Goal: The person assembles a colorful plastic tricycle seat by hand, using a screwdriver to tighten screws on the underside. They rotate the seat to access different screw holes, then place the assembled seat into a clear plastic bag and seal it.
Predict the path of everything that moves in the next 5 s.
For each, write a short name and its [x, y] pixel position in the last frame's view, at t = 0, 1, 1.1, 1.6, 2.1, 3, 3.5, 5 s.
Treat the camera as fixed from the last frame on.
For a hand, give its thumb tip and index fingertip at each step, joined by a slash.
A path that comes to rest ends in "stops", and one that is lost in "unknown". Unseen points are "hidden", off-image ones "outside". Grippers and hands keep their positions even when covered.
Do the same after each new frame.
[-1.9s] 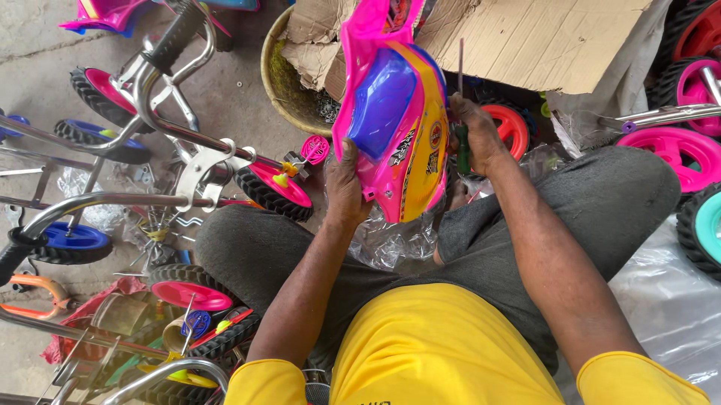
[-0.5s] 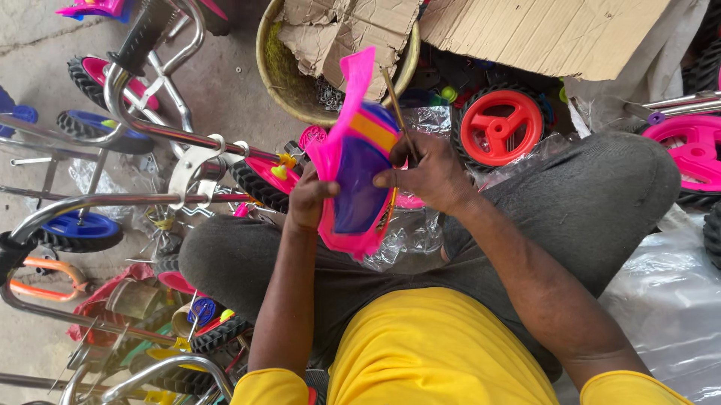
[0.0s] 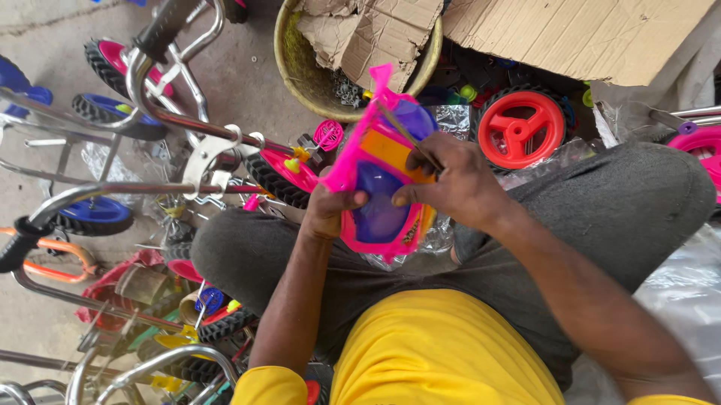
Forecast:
pink, yellow and blue plastic tricycle shell: [383, 180] [392, 194] [396, 197] [386, 166] [376, 160] [344, 229] [350, 244] [374, 77]
green-handled screwdriver: [419, 149] [418, 122] [417, 119] [408, 102] [397, 83] [343, 176] [370, 185] [439, 186]
left hand: [362, 195]/[369, 168] [388, 181]/[389, 156] [387, 178]/[388, 153] [305, 138]/[342, 122] [316, 148]/[351, 133] [316, 246]/[351, 213] [331, 244]/[366, 217] [307, 122]/[331, 119]
right hand: [393, 201]/[413, 167] [388, 161]/[380, 133] [386, 163]/[381, 126] [397, 164]/[414, 88] [378, 176]/[391, 92] [372, 254]/[348, 174] [374, 250]/[344, 178] [512, 33]/[460, 59]

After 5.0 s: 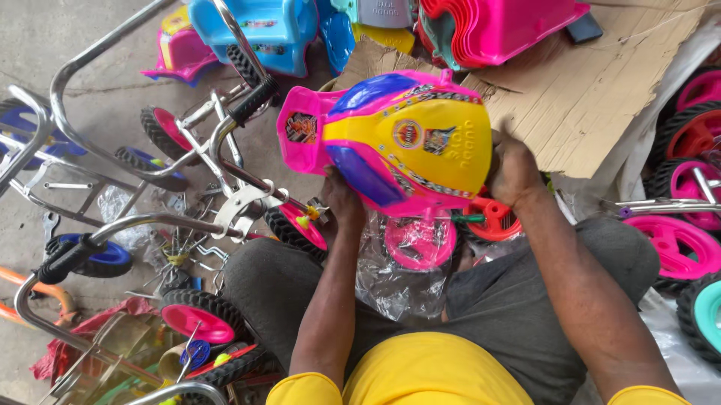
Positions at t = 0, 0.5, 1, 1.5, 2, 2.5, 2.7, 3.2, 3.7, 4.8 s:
pink, yellow and blue plastic tricycle shell: [394, 141] [472, 159] [398, 132] [375, 124] [390, 122] [348, 142] [346, 149] [358, 139] [350, 136] [444, 169]
clear plastic bag: [400, 268] [400, 268] [400, 268] [400, 268] [400, 268] [400, 268] [400, 268] [384, 271] [370, 265] [388, 272]
left hand: [332, 171]/[351, 172] [359, 168]/[363, 157] [349, 174]/[363, 169] [335, 171]/[349, 164] [352, 172]/[369, 167] [326, 169]/[340, 161] [317, 171]/[331, 163] [324, 167]/[338, 155] [330, 163]/[346, 163] [363, 157]/[376, 158]
right hand: [505, 119]/[465, 133] [535, 120]/[523, 108] [518, 127]/[506, 131] [442, 151]/[433, 155] [439, 146]/[431, 140] [467, 170]/[470, 156] [440, 207]/[446, 186] [429, 282]/[425, 275] [406, 296]/[405, 292] [568, 119]/[554, 97]

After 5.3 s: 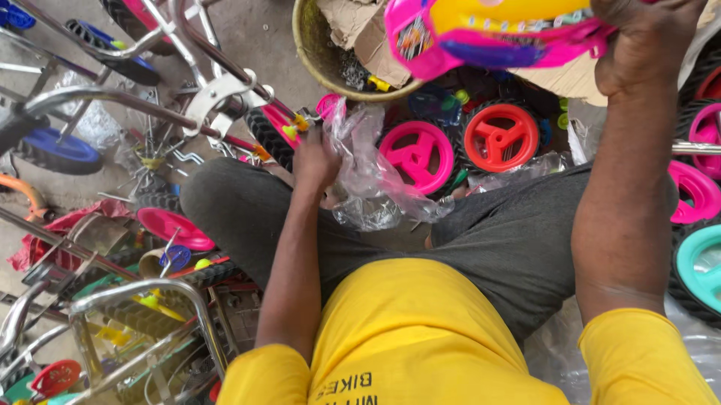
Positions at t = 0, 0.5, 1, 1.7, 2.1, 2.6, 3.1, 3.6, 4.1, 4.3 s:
pink, yellow and blue plastic tricycle shell: [501, 28] outside [654, 36] [423, 110] [417, 106] [406, 97] [406, 97] [398, 97] [389, 86] [383, 80]
clear plastic bag: [372, 174] [445, 58] [388, 8] outside [368, 16] [376, 44] [366, 51] [361, 53] [350, 41] [348, 32]
left hand: [340, 141]/[326, 136] outside [391, 67]/[392, 60] [419, 65]/[414, 55] [410, 81]/[407, 74] [426, 97]/[426, 92] [404, 98]/[404, 99] [401, 67]/[401, 63] [401, 70]/[389, 53] [397, 61]/[394, 53]
right hand: outside outside outside [424, 96]/[430, 76] [458, 86]/[469, 57] [452, 74]/[462, 68] [468, 142]/[473, 145] [457, 123]/[445, 118] [442, 131]/[438, 114] [437, 135]/[437, 112]

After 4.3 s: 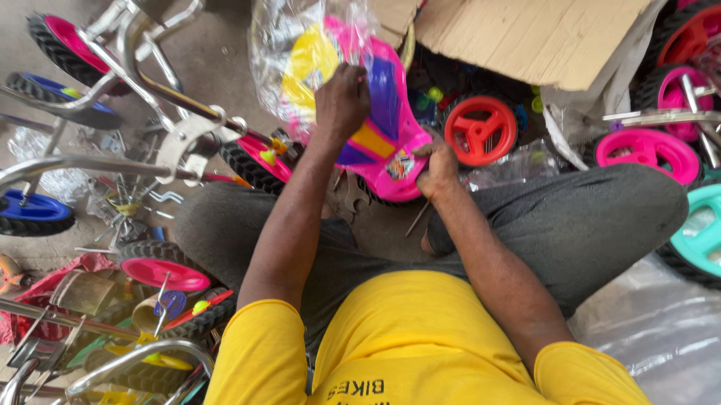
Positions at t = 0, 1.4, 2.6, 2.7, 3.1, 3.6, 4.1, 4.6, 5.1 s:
pink, yellow and blue plastic tricycle shell: [355, 104] [381, 11] [377, 19] [340, 19] [223, 130] [280, 189] [287, 178] [253, 178] [244, 155]
clear plastic bag: [310, 62] [384, 27] [420, 52] [392, 59] [271, 149] [285, 175] [286, 162] [264, 176] [257, 158]
torn cardboard piece: [433, 11] [433, 11] [433, 11] [433, 11] [433, 11] [433, 11] [433, 11] [350, 19] [349, 9]
left hand: [366, 78]/[362, 69] [468, 230]/[478, 205] outside outside [131, 77]/[121, 80] [234, 158]/[218, 159] [262, 153]/[246, 143] [251, 155]/[235, 146] [254, 141]/[239, 130]
right hand: [418, 147]/[415, 121] [419, 146]/[425, 119] [463, 85]/[477, 56] [466, 74]/[473, 49] [392, 116]/[389, 105] [342, 134]/[332, 102] [348, 97]/[346, 94] [392, 65]/[397, 68] [385, 49]/[394, 42]

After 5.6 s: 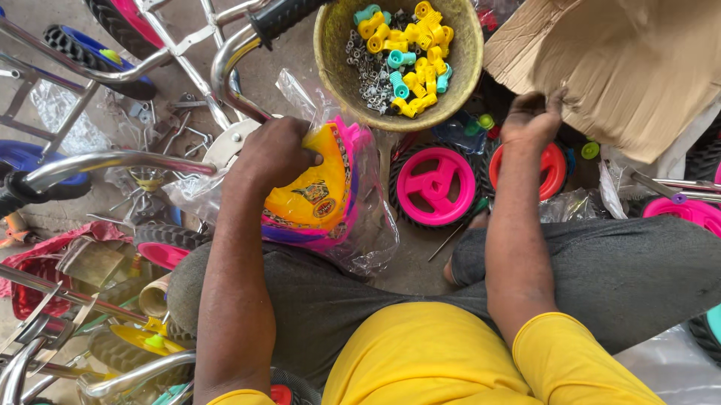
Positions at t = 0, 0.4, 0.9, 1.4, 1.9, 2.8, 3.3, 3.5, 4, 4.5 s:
pink, yellow and blue plastic tricycle shell: [313, 186] [308, 186] [311, 181] [334, 182] [357, 183] [322, 189] [327, 186] [331, 184] [332, 184] [334, 176]
clear plastic bag: [315, 186] [308, 183] [309, 178] [334, 180] [376, 177] [327, 187] [327, 181] [331, 180] [334, 179] [333, 174]
torn cardboard piece: [614, 68] [585, 82] stops
left hand: [319, 161]/[307, 142] [322, 164]/[310, 150] [321, 163]/[308, 152] [340, 163]/[333, 145] [346, 168]/[340, 154] [332, 174]/[318, 161] [332, 178]/[323, 167] [337, 179]/[327, 167] [340, 176]/[333, 164] [337, 174]/[331, 162]
right hand: [564, 88]/[554, 83] [396, 113]/[393, 106] [385, 94]/[381, 89] [428, 76]/[425, 65] [498, 119]/[480, 113] [417, 87]/[416, 81] [426, 68]/[427, 55] [399, 106]/[397, 90] [422, 94]/[421, 87] [362, 88]/[365, 86]

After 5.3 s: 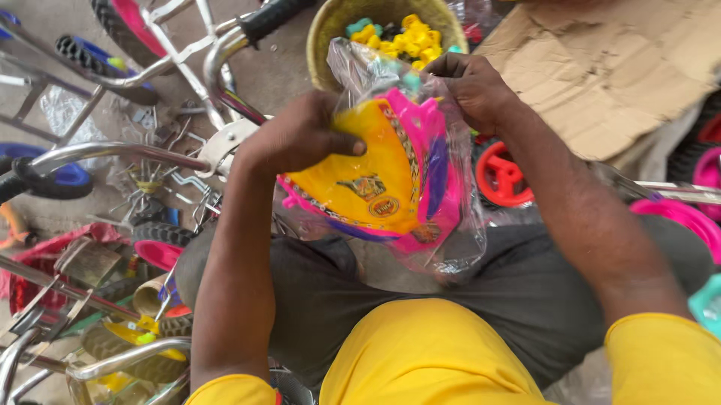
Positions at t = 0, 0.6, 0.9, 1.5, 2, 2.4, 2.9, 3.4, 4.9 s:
pink, yellow and blue plastic tricycle shell: [377, 174] [426, 138] [418, 184] [405, 104] [367, 225] [363, 254] [365, 253] [376, 195] [339, 153]
clear plastic bag: [383, 169] [416, 150] [408, 187] [391, 134] [369, 237] [372, 261] [394, 253] [398, 191] [350, 151]
small metal screw: hidden hidden hidden hidden hidden hidden hidden [529, 99] [377, 87]
left hand: [360, 152]/[366, 135] [378, 133]/[319, 87] [371, 254]/[368, 223] [305, 205]/[315, 199] [294, 244]/[241, 230] [397, 121]/[370, 114] [408, 136]/[353, 112] [422, 93]/[357, 74] [361, 79]/[324, 87]
right hand: [429, 86]/[424, 81] [534, 95]/[517, 85] [531, 123]/[512, 117] [507, 135]/[496, 145] [467, 212]/[467, 202] [425, 263]/[434, 244] [520, 151]/[527, 142] [543, 87]/[536, 63] [381, 98]/[388, 86]

